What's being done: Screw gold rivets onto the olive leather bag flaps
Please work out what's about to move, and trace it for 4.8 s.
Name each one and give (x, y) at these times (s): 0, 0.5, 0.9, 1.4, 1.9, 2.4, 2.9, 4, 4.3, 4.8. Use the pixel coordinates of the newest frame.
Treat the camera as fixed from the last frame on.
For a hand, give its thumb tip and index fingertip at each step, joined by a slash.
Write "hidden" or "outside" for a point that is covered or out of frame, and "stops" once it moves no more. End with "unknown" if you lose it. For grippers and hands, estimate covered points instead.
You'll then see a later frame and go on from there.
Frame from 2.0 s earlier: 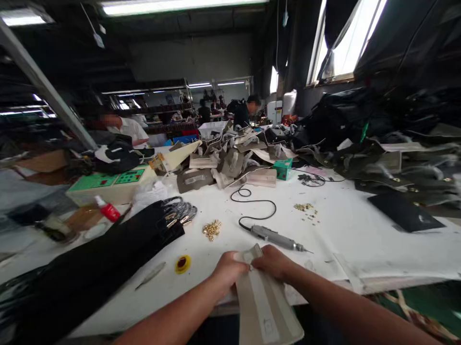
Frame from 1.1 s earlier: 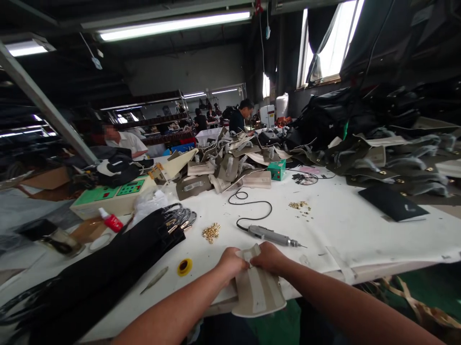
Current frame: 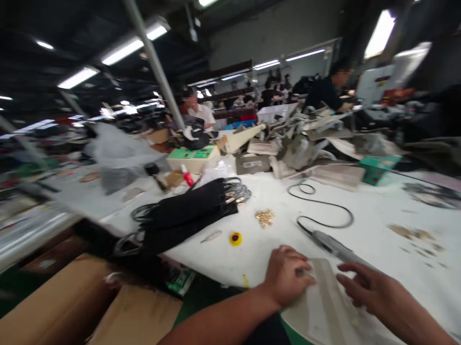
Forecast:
olive leather bag flap: (324, 311) (307, 301) (308, 287) (312, 280) (306, 295) (308, 296) (307, 297) (312, 279) (312, 280) (309, 295)
left hand: (311, 281)/(312, 273) (306, 267)/(305, 263) (302, 267)/(302, 262) (299, 274)/(304, 267) (305, 267)/(303, 262) (307, 268)/(305, 262) (307, 268)/(305, 263) (301, 267)/(301, 262) (302, 267)/(301, 262) (308, 270)/(309, 265)
right hand: (334, 274)/(333, 275) (451, 265)/(446, 268) (451, 239)/(449, 234) (439, 231)/(437, 235) (453, 258)/(444, 259) (446, 259)/(437, 263) (447, 261)/(433, 262) (438, 260)/(429, 260) (436, 267)/(431, 264) (444, 262)/(441, 269)

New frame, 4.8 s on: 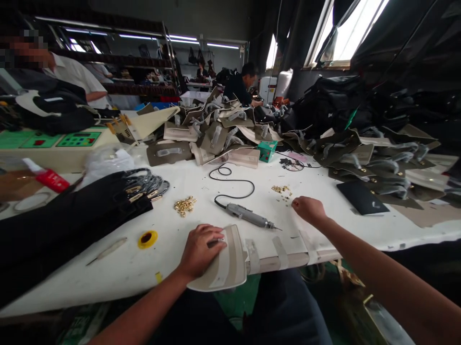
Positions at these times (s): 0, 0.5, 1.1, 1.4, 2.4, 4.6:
olive leather bag flap: (223, 264) (231, 264) (237, 272) (238, 275) (235, 263) (234, 275)
right hand: (294, 204)/(294, 209) (246, 228)/(247, 232) (224, 240)/(224, 243) (224, 240)/(229, 240) (249, 223)/(252, 213) unknown

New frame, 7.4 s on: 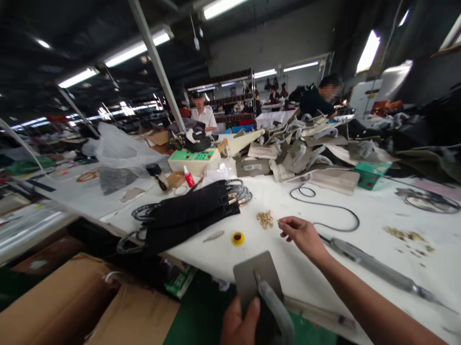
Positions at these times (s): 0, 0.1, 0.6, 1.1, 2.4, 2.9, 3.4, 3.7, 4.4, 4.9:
olive leather bag flap: (259, 292) (257, 277) (307, 298) (328, 314) outside outside (340, 327) (336, 315) (330, 314) (330, 316)
gold rivet: (278, 221) (279, 237) (323, 294) (347, 306) hidden hidden hidden hidden hidden hidden
left hand: (258, 292)/(261, 286) (262, 292)/(263, 284) (316, 322)/(305, 296) outside/(334, 315) (339, 340)/(343, 328) outside/(349, 319) (339, 312)/(333, 294) (330, 296)/(324, 282) (331, 294)/(318, 274) (325, 293)/(314, 259)
right hand: (279, 224)/(279, 227) (283, 242)/(283, 243) (331, 303)/(322, 301) (361, 326)/(346, 320) outside (366, 331)/(345, 333) (342, 305)/(342, 318) (336, 294)/(337, 302) (331, 286)/(333, 290) (327, 287)/(336, 295)

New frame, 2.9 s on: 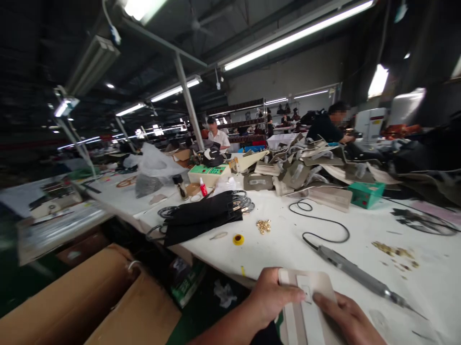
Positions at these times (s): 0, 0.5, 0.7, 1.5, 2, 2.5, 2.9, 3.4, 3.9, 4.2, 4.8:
olive leather bag flap: (310, 311) (306, 302) (307, 298) (307, 303) (305, 304) (305, 311) (305, 310) (311, 299) (308, 297) (307, 301) (307, 311)
left hand: (309, 301)/(306, 288) (307, 291)/(306, 282) (304, 283)/(303, 275) (309, 285)/(301, 271) (303, 284)/(298, 258) (301, 279)/(307, 275) (302, 276)/(306, 272) (301, 285)/(306, 275) (304, 287)/(308, 276) (304, 286)/(307, 275) (303, 279)/(308, 275)
right hand: (314, 292)/(307, 303) (306, 283)/(310, 297) (308, 280)/(309, 289) (310, 280)/(311, 284) (307, 281)/(312, 287) (306, 280)/(312, 283) (367, 264)/(368, 271) unknown

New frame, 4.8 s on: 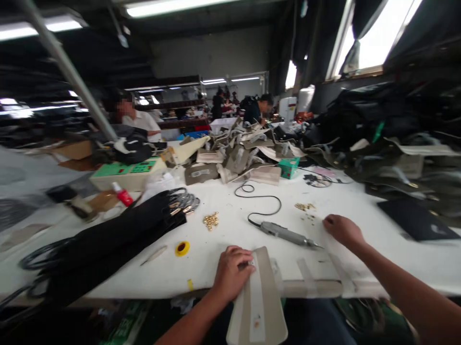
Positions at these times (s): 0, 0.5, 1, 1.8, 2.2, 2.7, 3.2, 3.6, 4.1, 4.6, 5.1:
olive leather bag flap: (256, 299) (255, 291) (255, 292) (258, 283) (259, 278) (259, 282) (258, 286) stops
right hand: (324, 222)/(324, 225) (328, 225)/(329, 229) (332, 227)/(327, 226) (335, 219)/(333, 219) (326, 205)/(327, 203) (333, 213)/(332, 217) (333, 228)/(336, 230) (333, 225)/(336, 226) (334, 224)/(333, 223) (329, 227)/(328, 229) (328, 225)/(329, 230)

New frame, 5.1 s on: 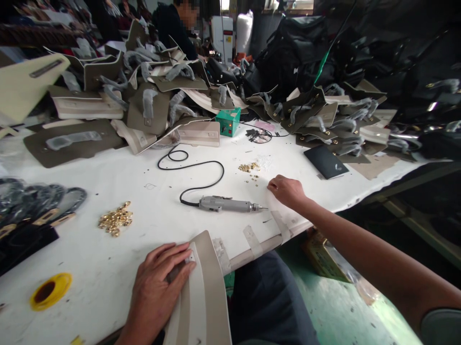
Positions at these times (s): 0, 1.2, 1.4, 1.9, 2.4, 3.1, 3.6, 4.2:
olive leather bag flap: (201, 294) (201, 290) (200, 291) (201, 294) (202, 297) (202, 301) (200, 304) (207, 306)
left hand: (192, 263)/(192, 253) (192, 264)/(191, 252) (192, 263)/(191, 252) (192, 263)/(191, 252) (192, 263)/(192, 253) (192, 263)/(192, 252) (189, 263)/(192, 253) (189, 275)/(190, 265)
right hand: (270, 186)/(271, 190) (271, 171)/(271, 172) (273, 175)/(274, 178) (274, 185)/(275, 187) (273, 184)/(274, 187) (273, 185)/(275, 187) (273, 187)/(272, 187) (273, 185)/(274, 190)

